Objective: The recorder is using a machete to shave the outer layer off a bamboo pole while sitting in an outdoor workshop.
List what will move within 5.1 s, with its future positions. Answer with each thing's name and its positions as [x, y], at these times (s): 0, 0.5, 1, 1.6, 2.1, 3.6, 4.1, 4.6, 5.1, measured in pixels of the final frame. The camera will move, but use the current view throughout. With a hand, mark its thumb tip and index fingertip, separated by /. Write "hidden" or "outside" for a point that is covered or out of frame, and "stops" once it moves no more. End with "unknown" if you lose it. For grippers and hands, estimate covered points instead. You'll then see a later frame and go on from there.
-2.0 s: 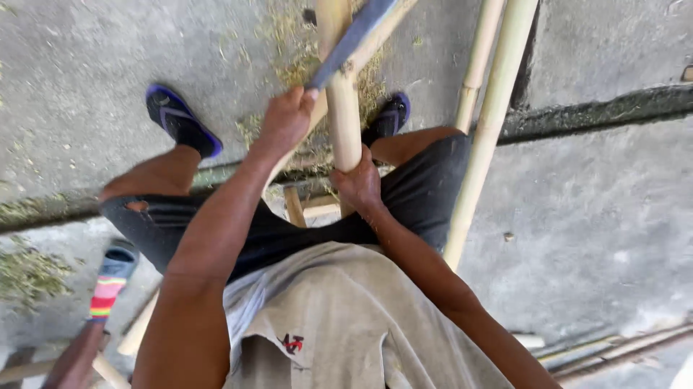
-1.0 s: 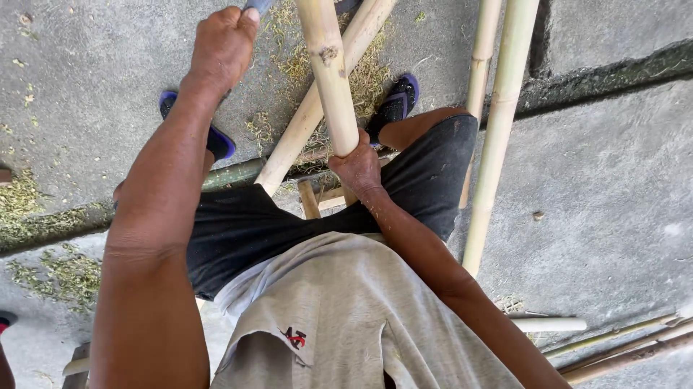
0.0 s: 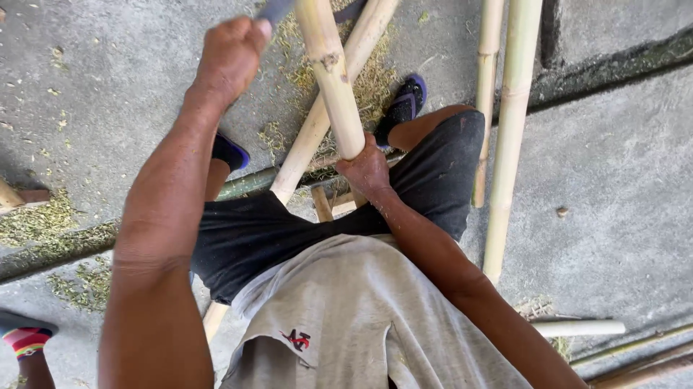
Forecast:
machete with dark handle: [271, 13] [297, 64] [292, 55] [292, 51] [307, 57] [278, 13] [305, 52] [312, 83] [286, 104]
left hand: [270, 33]/[265, 53] [279, 59]/[275, 73] [287, 66]/[270, 70] [287, 64]/[271, 71] [302, 70]/[285, 79] [277, 34]/[275, 58] [297, 69]/[292, 86] [312, 99]/[314, 120] [289, 125]/[297, 138]

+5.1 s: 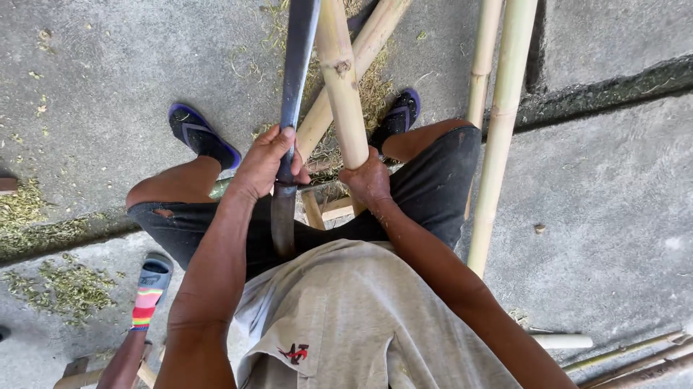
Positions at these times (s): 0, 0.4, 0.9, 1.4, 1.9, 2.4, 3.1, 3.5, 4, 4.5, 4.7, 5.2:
machete with dark handle: [290, 110] [315, 99] [328, 78] [299, 116] [304, 105] [317, 79] [332, 69] [337, 66] [317, 67] [323, 71] [343, 60] [342, 57]
left hand: [292, 131]/[298, 143] [319, 116]/[318, 128] [328, 95]/[323, 104] [297, 135]/[295, 148] [305, 125]/[299, 136] [307, 90]/[296, 87] [325, 82]/[306, 88] [331, 78]/[313, 81] [304, 81]/[298, 83] [320, 83]/[303, 87] [336, 67]/[318, 74] [331, 70]/[318, 72]

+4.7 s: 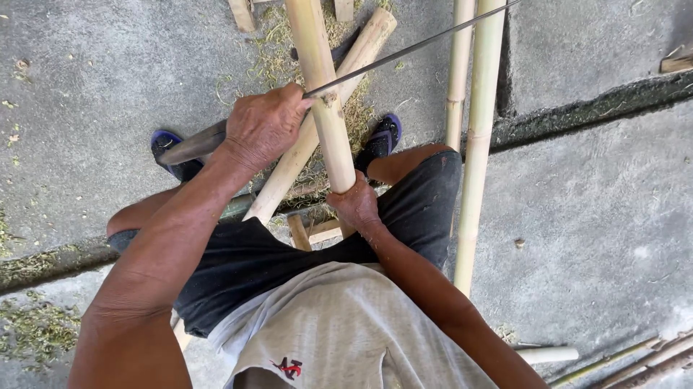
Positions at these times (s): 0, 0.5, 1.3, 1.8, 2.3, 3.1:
machete with dark handle: [316, 92] [315, 89] [316, 98] [301, 103] [299, 109] [263, 43]
left hand: [310, 99]/[293, 105] [306, 101]/[293, 103] [302, 106]/[292, 107] [294, 112]/[284, 115] [294, 120]/[280, 125] [264, 56]/[267, 72]

